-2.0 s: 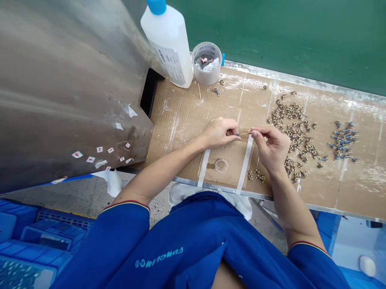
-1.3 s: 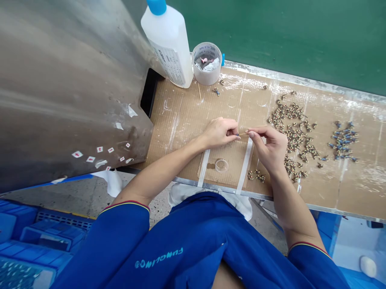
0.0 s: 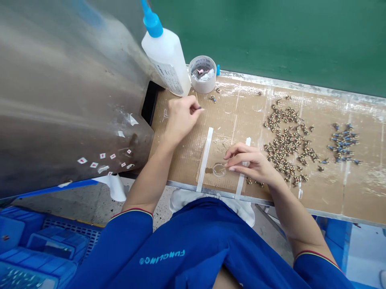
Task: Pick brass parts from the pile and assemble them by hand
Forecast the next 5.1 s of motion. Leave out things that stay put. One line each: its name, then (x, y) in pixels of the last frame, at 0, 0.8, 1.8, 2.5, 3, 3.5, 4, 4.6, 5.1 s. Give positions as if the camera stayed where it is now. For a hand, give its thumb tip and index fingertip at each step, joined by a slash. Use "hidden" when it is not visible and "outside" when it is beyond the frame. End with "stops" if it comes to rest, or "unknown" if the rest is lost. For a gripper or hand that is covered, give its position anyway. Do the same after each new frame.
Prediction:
small blue part: (201, 108) (179, 97) (220, 121) (237, 135) stops
small brass part: hidden hidden (262, 125) (247, 131) (240, 137) (240, 137) (241, 135) (239, 132) (237, 133)
left hand: (201, 110)/(197, 113) (179, 101)/(175, 103) (220, 124)/(215, 126) (237, 138)/(233, 140) (237, 139)/(232, 140) (238, 139)/(231, 139) (237, 138)/(230, 139) (234, 137)/(229, 139) (233, 137)/(229, 140)
right hand: (228, 169)/(224, 170) (218, 172)/(214, 174) (262, 126)/(263, 126) (245, 131)/(244, 128) (240, 138)/(238, 138) (241, 135)/(243, 135) (241, 137)/(239, 142) (237, 131)/(237, 132) (235, 134)/(237, 136)

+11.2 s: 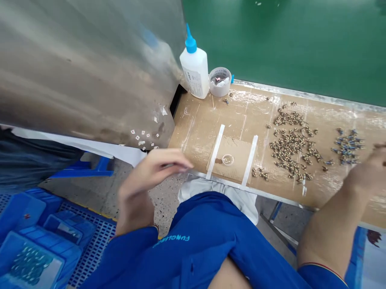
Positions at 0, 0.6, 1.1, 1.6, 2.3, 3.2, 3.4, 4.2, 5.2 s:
wooden toothpick: (230, 159) (230, 159) (243, 148) (257, 137) (252, 135) (244, 150) (241, 152) (229, 159) (229, 159)
small blue part: hidden (244, 129) (244, 131) (245, 137) (245, 137) (245, 139) (245, 137) (245, 133) (245, 134)
small brass part: hidden hidden hidden hidden hidden hidden hidden (263, 126) (247, 132)
left hand: (184, 167)/(191, 173) (245, 131)/(242, 129) (249, 132)/(244, 131) (248, 141)/(244, 138) (246, 142)/(243, 139) (244, 141)/(243, 140) (244, 139)/(242, 138) (245, 137)/(244, 135) (245, 135)/(241, 138)

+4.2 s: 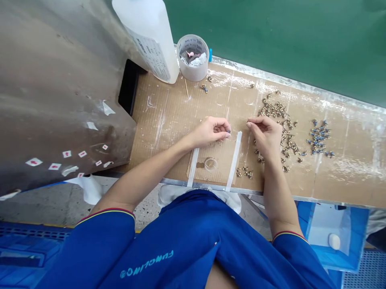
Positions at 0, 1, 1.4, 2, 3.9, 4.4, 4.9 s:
small brass part: (248, 122) (231, 130) (229, 134) (233, 133) hidden hidden hidden
left hand: (229, 136)/(228, 134) (228, 133)/(224, 137) (224, 135)/(222, 140) (229, 134)/(226, 139) unknown
right hand: (246, 123)/(245, 124) (229, 132)/(230, 133) (227, 136)/(230, 139) (230, 133)/(233, 135) (302, 113)/(299, 112) (297, 119)/(295, 117) (257, 130)/(253, 131)

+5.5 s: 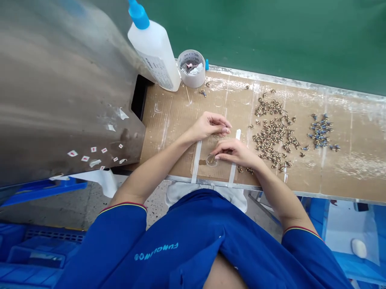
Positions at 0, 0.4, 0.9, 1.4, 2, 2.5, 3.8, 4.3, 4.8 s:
wooden toothpick: (212, 159) (211, 159) (210, 158) (235, 130) (233, 131) (233, 133) (214, 159) stops
left hand: (232, 133)/(228, 129) (231, 133)/(227, 131) (229, 137)/(226, 134) (230, 140)/(225, 138) stops
right hand: (212, 159)/(211, 159) (209, 158)/(207, 163) (212, 158)/(211, 163) (241, 125)/(238, 128) (236, 128)/(234, 132) (236, 130)/(233, 134) (252, 126)/(249, 126) (253, 135)/(248, 130) (251, 134)/(246, 139)

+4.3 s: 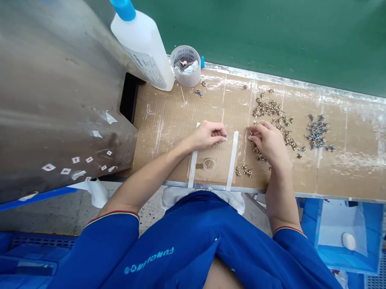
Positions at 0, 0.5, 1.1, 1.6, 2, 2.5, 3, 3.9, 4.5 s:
small brass part: (250, 135) (248, 133) (250, 130) (231, 132) (230, 133) (226, 139) stops
right hand: (250, 136)/(246, 132) (249, 136)/(244, 141) (253, 132)/(247, 133) (230, 132)/(232, 133) (226, 134)/(229, 135) (223, 140)/(228, 143) (222, 136)/(226, 138) (225, 136)/(228, 137) (222, 138)/(226, 142)

